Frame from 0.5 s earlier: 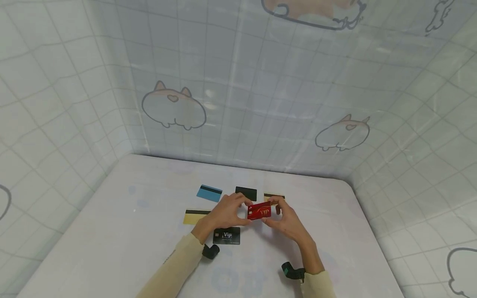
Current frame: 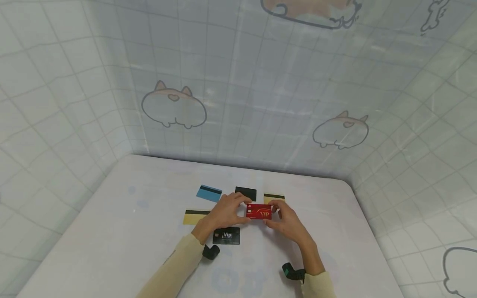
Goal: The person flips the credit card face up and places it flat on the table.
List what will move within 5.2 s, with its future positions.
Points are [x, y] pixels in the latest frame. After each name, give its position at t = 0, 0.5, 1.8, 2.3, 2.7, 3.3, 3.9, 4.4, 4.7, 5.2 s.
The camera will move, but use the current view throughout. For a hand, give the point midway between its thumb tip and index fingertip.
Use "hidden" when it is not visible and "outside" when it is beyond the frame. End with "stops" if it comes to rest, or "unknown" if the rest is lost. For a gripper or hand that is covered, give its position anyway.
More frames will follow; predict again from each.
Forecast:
left hand: [244, 214] [242, 220] [242, 217] [242, 215] [242, 214] [242, 214] [236, 209] [222, 207] [210, 201] [196, 198]
right hand: [260, 214] [259, 220] [259, 220] [260, 218] [259, 217] [259, 217] [258, 215] [248, 212] [241, 208] [225, 210]

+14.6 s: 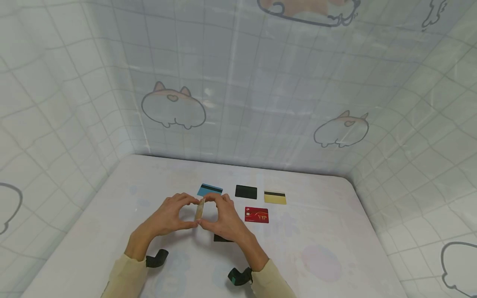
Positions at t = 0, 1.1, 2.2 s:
left hand: [191, 216] [184, 215] [180, 219]
right hand: [193, 210] [201, 211] [200, 219]

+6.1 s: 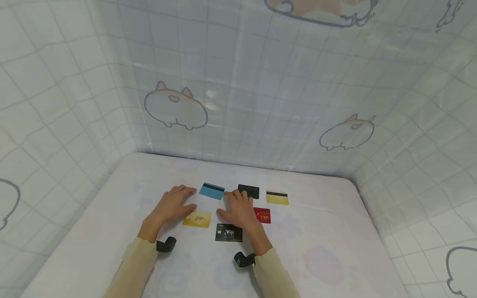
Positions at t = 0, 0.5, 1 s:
left hand: [187, 200] [191, 195] [195, 192]

